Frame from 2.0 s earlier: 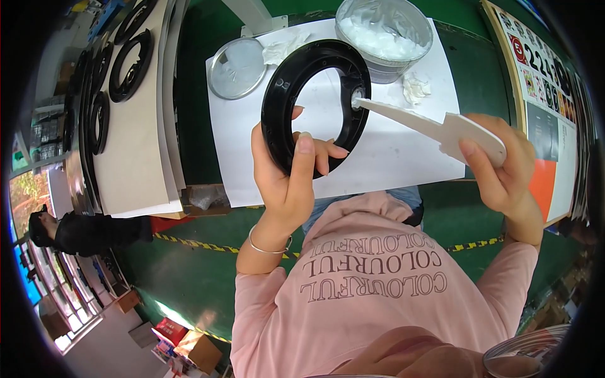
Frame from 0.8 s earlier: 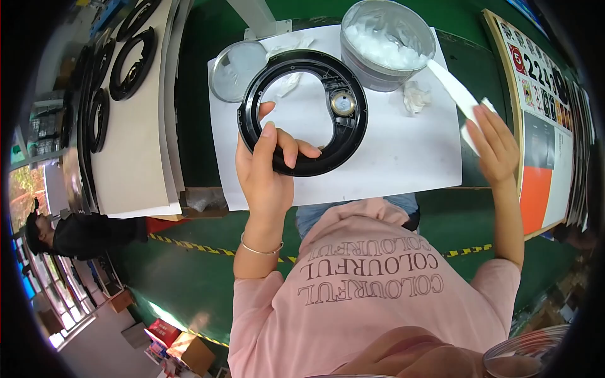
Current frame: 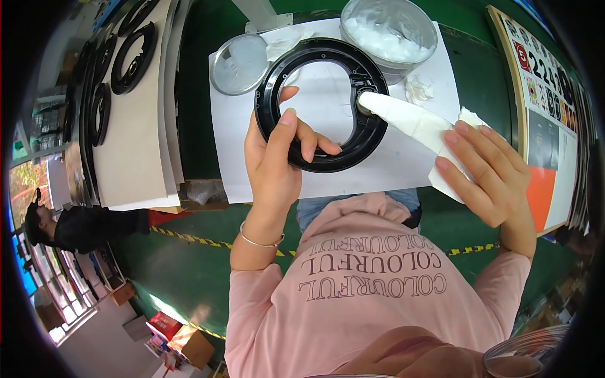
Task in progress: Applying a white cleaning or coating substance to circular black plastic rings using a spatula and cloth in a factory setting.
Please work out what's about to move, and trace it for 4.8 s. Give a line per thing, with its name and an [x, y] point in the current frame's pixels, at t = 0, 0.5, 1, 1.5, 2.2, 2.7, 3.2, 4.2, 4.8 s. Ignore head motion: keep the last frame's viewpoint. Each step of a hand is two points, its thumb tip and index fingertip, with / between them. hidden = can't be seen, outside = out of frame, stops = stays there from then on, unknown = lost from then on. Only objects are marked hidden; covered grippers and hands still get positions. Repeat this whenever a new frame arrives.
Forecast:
black plastic ring: [321, 104] [321, 105] [313, 107] [309, 104] [306, 107] [308, 106] [287, 117] [306, 109] [325, 109]
white spatula: [428, 130] [430, 132] [477, 83] [452, 104] [478, 83] [456, 73] [471, 76] [464, 102] [457, 122]
right hand: [456, 168]/[454, 157] [458, 169]/[455, 159] [503, 102]/[495, 85] [472, 115]/[463, 106] [488, 108]/[488, 91] [469, 106]/[462, 95] [482, 117]/[481, 104] [488, 115]/[483, 104] [485, 122]/[479, 110]

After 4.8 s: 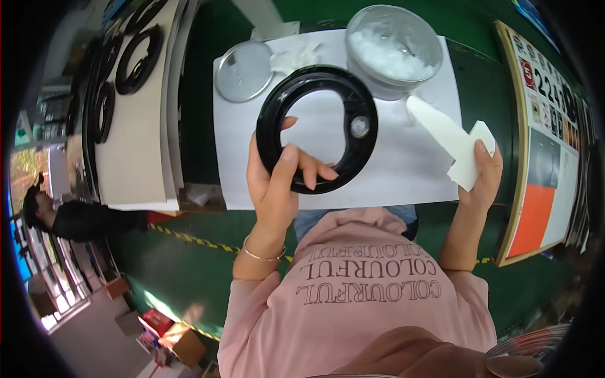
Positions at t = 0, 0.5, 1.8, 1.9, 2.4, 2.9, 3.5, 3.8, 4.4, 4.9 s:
black plastic ring: [317, 129] [306, 135] [304, 136] [305, 136] [301, 136] [305, 137] [306, 137] [307, 137] [307, 133] [304, 132]
white spatula: [452, 140] [415, 154] [426, 159] [422, 162] [428, 155] [423, 157] [422, 154] [421, 155] [424, 153] [447, 120]
left hand: [288, 149]/[290, 119] [275, 152]/[282, 121] [271, 149]/[283, 120] [271, 150]/[284, 121] [274, 154]/[280, 124] [281, 157]/[283, 126] [280, 157]/[283, 126] [280, 157]/[284, 126] [283, 153]/[283, 122] [271, 145]/[279, 118]
right hand: [480, 141]/[475, 128] [448, 147]/[444, 134] [458, 163]/[463, 150] [456, 163]/[460, 150] [460, 153]/[464, 139] [455, 149]/[459, 139] [457, 150]/[459, 140] [453, 153]/[457, 141] [454, 163]/[460, 151] [474, 141]/[483, 127]

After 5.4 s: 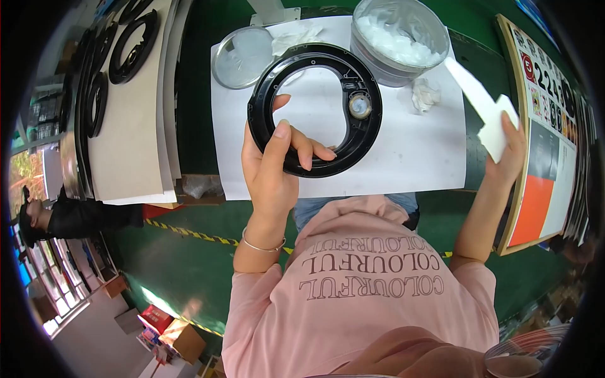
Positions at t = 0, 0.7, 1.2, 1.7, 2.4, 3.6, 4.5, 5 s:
black plastic ring: [315, 110] [320, 113] [324, 110] [330, 112] [316, 104] [328, 105] stops
white spatula: [484, 107] [427, 146] [427, 145] [439, 145] [458, 82] [482, 126] [443, 148] [432, 150]
left hand: [280, 125]/[288, 97] [283, 128]/[297, 95] [303, 132]/[303, 101] [313, 136]/[308, 108] [281, 123]/[285, 93] [284, 115]/[297, 89] [292, 118]/[301, 89] [293, 118]/[302, 89]
right hand: [506, 115]/[502, 104] [457, 175]/[458, 170] [459, 170]/[460, 159] [471, 156]/[472, 145] [484, 108]/[482, 93] [509, 141]/[501, 124] [460, 185]/[457, 173] [456, 186]/[453, 175]

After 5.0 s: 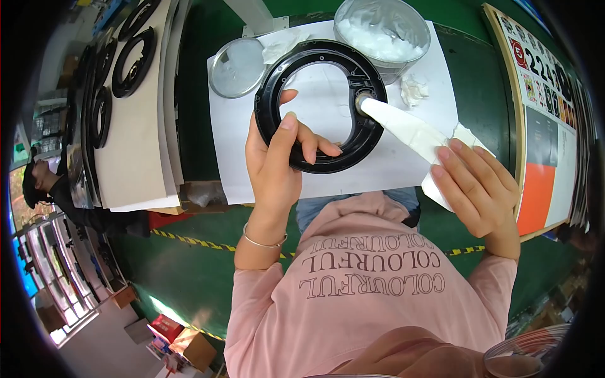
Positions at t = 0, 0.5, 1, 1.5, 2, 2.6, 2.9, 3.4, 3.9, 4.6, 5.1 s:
black plastic ring: [320, 106] [361, 117] [476, 124] [538, 146] [538, 150] [541, 153] [538, 151] [552, 86] [542, 74] stops
white spatula: [425, 142] [489, 29] [466, 17] [471, 21] [477, 25] [477, 23] [474, 20] [467, 23] [467, 20] [475, 21] [474, 21]
left hand: [290, 117]/[298, 91] [337, 121]/[343, 93] [474, 111]/[477, 100] [538, 142]/[538, 134] [534, 155]/[540, 119] [528, 171]/[535, 161] [525, 169]/[531, 162] [545, 100]/[548, 91] [541, 95]/[547, 83] [539, 170]/[554, 174] [391, 134]/[400, 91]
right hand: [452, 175]/[448, 164] [492, 57]/[498, 47] [462, 38]/[467, 26] unknown

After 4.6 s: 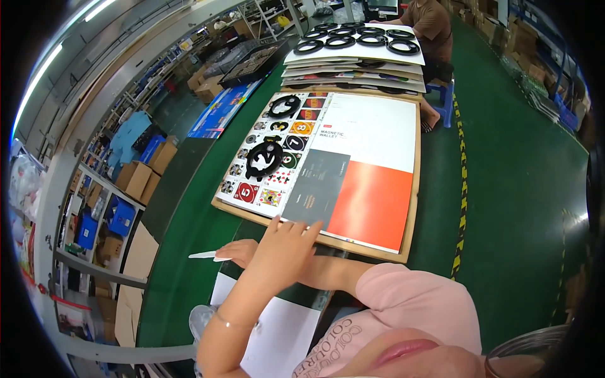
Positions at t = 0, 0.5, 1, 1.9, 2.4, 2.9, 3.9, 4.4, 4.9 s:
white spatula: [211, 255] [212, 253] [209, 253] [207, 249] [213, 252] [215, 246] [220, 251] [216, 248] [190, 306]
left hand: [310, 250]/[317, 223] [250, 364]/[235, 346] outside/[240, 364] [265, 256]/[254, 226] outside [118, 363]/[116, 362] outside outside outside
right hand: [232, 264]/[221, 255] [230, 257]/[220, 255] [229, 253]/[220, 253] [230, 256]/[222, 249] [230, 256]/[222, 252] [230, 258]/[225, 255] [236, 253]/[231, 249] [232, 249]/[228, 243] [182, 301]/[176, 293]

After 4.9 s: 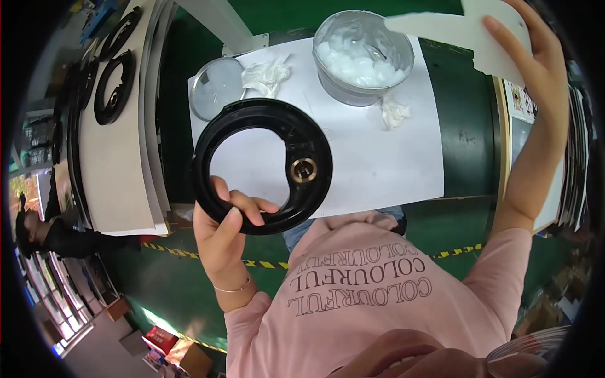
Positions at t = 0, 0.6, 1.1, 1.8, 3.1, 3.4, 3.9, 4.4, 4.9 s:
white spatula: [463, 31] [448, 46] [446, 31] [431, 158] [429, 150] [453, 117] [422, 153] [456, 127] [439, 70]
black plastic ring: [262, 166] [268, 155] [267, 144] [296, 140] [293, 122] [292, 125] [297, 127] [297, 126] [251, 117]
left hand: [232, 213]/[226, 195] [245, 189]/[241, 175] [249, 172]/[244, 158] [268, 156]/[266, 146] [290, 156]/[273, 142] [287, 157]/[272, 141] [280, 148]/[273, 135] [275, 148]/[267, 136] [221, 149]/[227, 130]
right hand: [489, 26]/[488, 11] [450, 9]/[445, 3] [479, 23]/[468, 5] [459, 205]/[450, 218] [465, 199]/[458, 209] [506, 143]/[517, 127] [452, 197]/[448, 204] [476, 177]/[480, 175] [466, 77]/[460, 66]

